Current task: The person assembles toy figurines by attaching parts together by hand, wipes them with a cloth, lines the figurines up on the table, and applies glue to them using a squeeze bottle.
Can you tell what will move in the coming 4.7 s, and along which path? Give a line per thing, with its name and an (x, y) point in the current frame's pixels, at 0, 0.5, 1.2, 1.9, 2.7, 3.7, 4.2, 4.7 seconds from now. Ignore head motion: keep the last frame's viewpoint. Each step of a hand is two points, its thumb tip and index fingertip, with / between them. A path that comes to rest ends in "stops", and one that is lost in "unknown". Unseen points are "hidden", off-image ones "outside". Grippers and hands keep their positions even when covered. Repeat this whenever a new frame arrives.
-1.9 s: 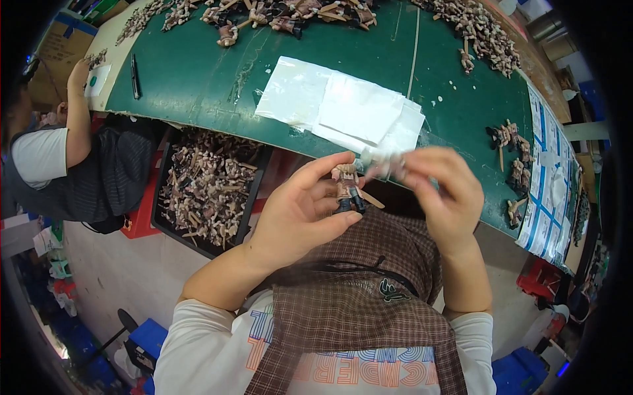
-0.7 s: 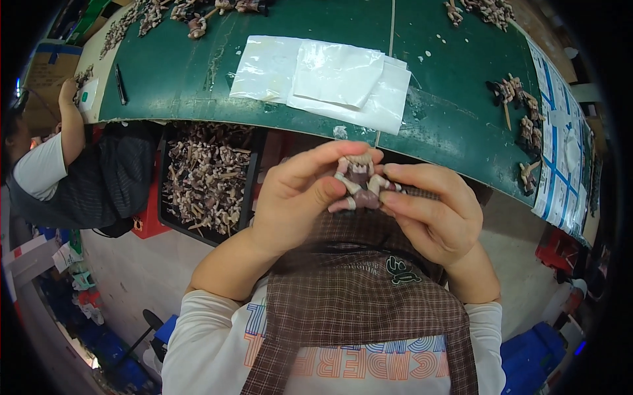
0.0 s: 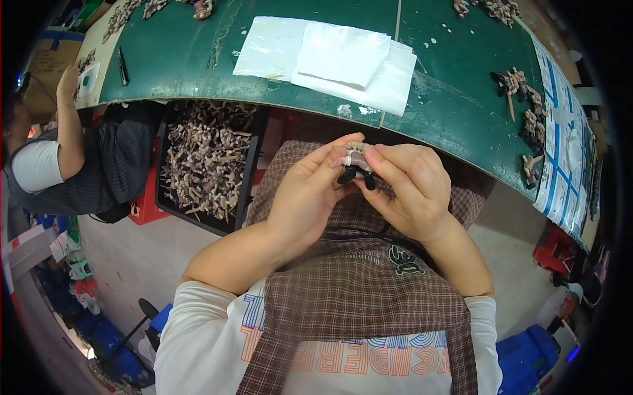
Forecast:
toy figurine body with sword: (507, 82) (507, 82) (507, 82) (507, 86) (435, 179) (341, 170) (336, 152) (346, 141)
figurine torso piece with arms: hidden hidden hidden hidden (461, 9) (347, 44) (349, 51) (382, 177)
left hand: (342, 151)/(357, 136) (337, 157)/(354, 152) (255, 80)/(249, 70) (294, 158)/(289, 141) (405, 221)/(417, 155) (352, 216)/(371, 154) (353, 207)/(370, 136) (364, 200)/(362, 118)
right hand: (370, 178)/(369, 151) (365, 178)/(361, 155) (351, 201)/(349, 181) (490, 99)/(509, 77) (453, 10)/outside (371, 56)/(372, 50) (374, 61)/(374, 58) (404, 182)/(406, 164)

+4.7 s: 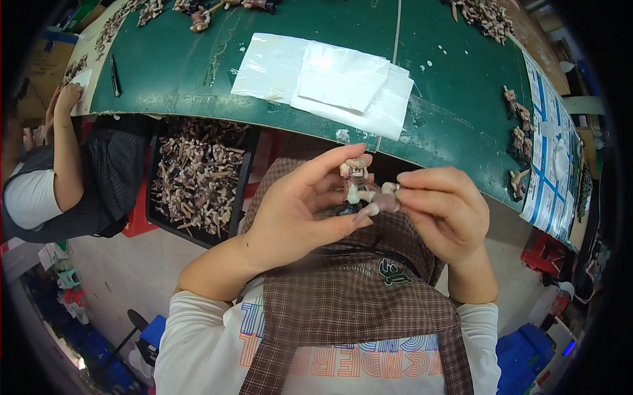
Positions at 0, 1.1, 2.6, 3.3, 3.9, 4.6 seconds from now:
toy figurine body with sword: (355, 181) (376, 198) (381, 204) (438, 222) (422, 226) (367, 213)
figurine torso piece with arms: (379, 201) (384, 223) (372, 204) (422, 240) (409, 240) (364, 199)
white wiping cloth: (573, 214) (573, 214) (573, 214) (445, 218) (571, 198) (574, 204)
left hand: (361, 223)/(360, 143) (374, 246)/(382, 161) (367, 198)/(368, 166) (409, 239)/(440, 204) (403, 222)/(418, 188) (359, 195)/(375, 188)
right hand: (400, 205)/(402, 190) (407, 229)/(407, 218) (454, 185)/(474, 159) (448, 252)/(458, 233) (583, 218)/(585, 206) (378, 212)/(378, 193)

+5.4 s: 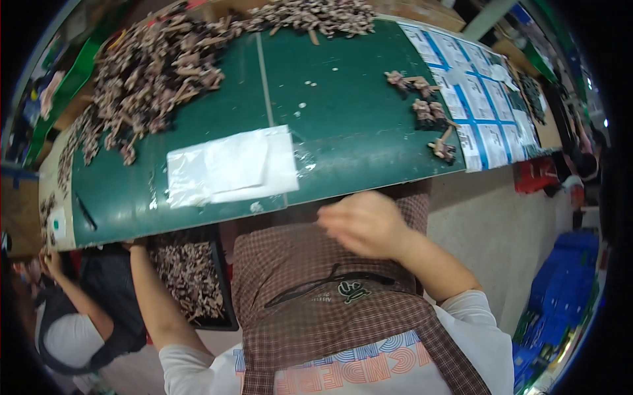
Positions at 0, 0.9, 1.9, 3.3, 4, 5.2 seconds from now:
toy figurine body with sword: (398, 83) (314, 227) (323, 255) (310, 258) (284, 226) (318, 229)
figurine torso piece with arms: hidden hidden (357, 109) (239, 150) (263, 136) (325, 247)
left hand: (145, 205)/(138, 191) (281, 209)/(318, 185) (321, 274)/(324, 224) (300, 290)/(296, 235) (278, 259)/(258, 205) (313, 270)/(295, 210)
right hand: (337, 232)/(329, 219) (318, 219)/(313, 181) (374, 120)/(373, 106) (259, 152)/(262, 146) (283, 154)/(287, 145) (348, 244)/(337, 234)

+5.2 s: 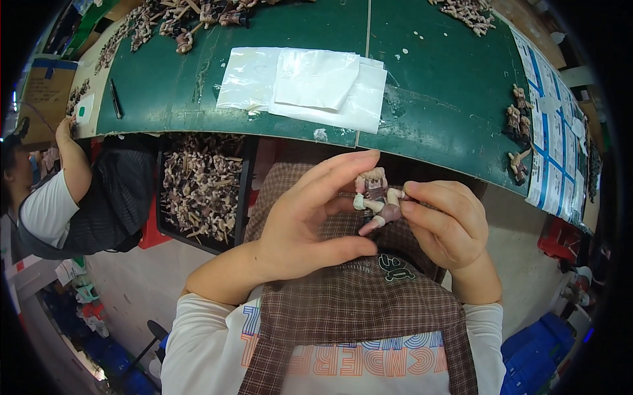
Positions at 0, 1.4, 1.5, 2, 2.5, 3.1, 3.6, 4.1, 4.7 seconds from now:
toy figurine body with sword: (372, 188) (359, 190) (366, 189) (305, 160) hidden hidden hidden hidden hidden
figurine torso piece with arms: (384, 210) (358, 184) (364, 182) (305, 155) hidden hidden hidden hidden hidden
toy figurine body with sword: (518, 166) (518, 166) (518, 166) (518, 166) (518, 166) (426, 171) (384, 212) (380, 207) (365, 208)
figurine torso piece with arms: hidden hidden hidden hidden hidden hidden hidden (456, 71) (438, 62)
left hand: (364, 232)/(370, 155) (348, 183)/(360, 166) (353, 184)/(366, 170) (290, 159)/(292, 150) (198, 150)/(194, 135) (400, 157)/(420, 147) (374, 240)/(388, 178) (372, 230)/(392, 181) (358, 227)/(377, 178)
right hand: (408, 217)/(406, 201) (373, 201)/(373, 178) (376, 201)/(376, 180) (352, 202)/(348, 176) (455, 177)/(468, 164) (430, 191)/(451, 165) (477, 31)/(472, 25) (453, 83)/(467, 82) (446, 78)/(447, 75)

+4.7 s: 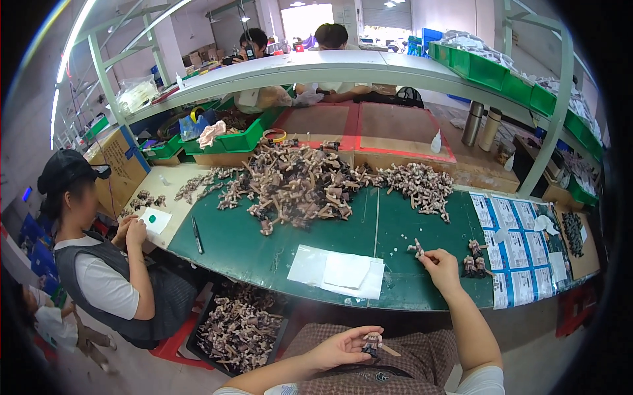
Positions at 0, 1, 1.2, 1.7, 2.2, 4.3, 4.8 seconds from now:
toy figurine body with sword: (372, 344) (378, 349) (372, 346) (364, 337) (351, 316) (367, 333) (276, 313)
figurine torso piece with arms: (417, 249) (368, 273) (353, 269) (347, 265) (369, 319) (365, 328) (279, 309)
left hand: (368, 354)/(379, 327) (371, 366)/(386, 332) (366, 363)/(379, 328) (358, 353)/(368, 318) (354, 334)/(352, 297) (356, 327)/(366, 321) (271, 312)/(271, 303)
right hand: (422, 258)/(424, 255) (381, 281)/(383, 276) (366, 277)/(368, 272) (361, 272)/(363, 271) (381, 321)/(381, 312) (371, 337)/(372, 324) (353, 343)/(351, 322)

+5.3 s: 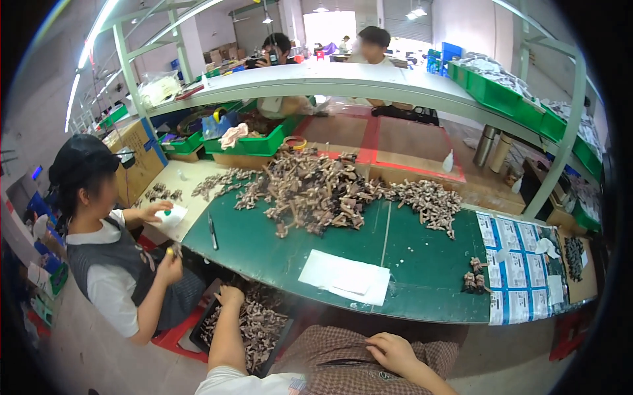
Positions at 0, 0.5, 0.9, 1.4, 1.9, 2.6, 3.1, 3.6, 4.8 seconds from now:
toy figurine body with sword: (469, 282) (469, 282) (469, 282) (469, 282) (469, 282) (469, 282) (465, 277) (400, 312) (341, 325)
left hand: (238, 288)/(229, 284) (295, 320)/(282, 320) (368, 351)/(370, 340) (374, 352)/(374, 346) (356, 325)/(360, 331) (378, 347)/(380, 344) (377, 349)/(381, 346) (392, 306)/(400, 297) (341, 346)/(348, 315)
right hand: (369, 349)/(369, 342) (419, 317)/(419, 312) (453, 313)/(459, 301) (419, 335)/(418, 329) (383, 328)/(380, 327) (471, 295)/(489, 278) (458, 291)/(465, 273) (408, 297)/(410, 275) (364, 274)/(366, 272)

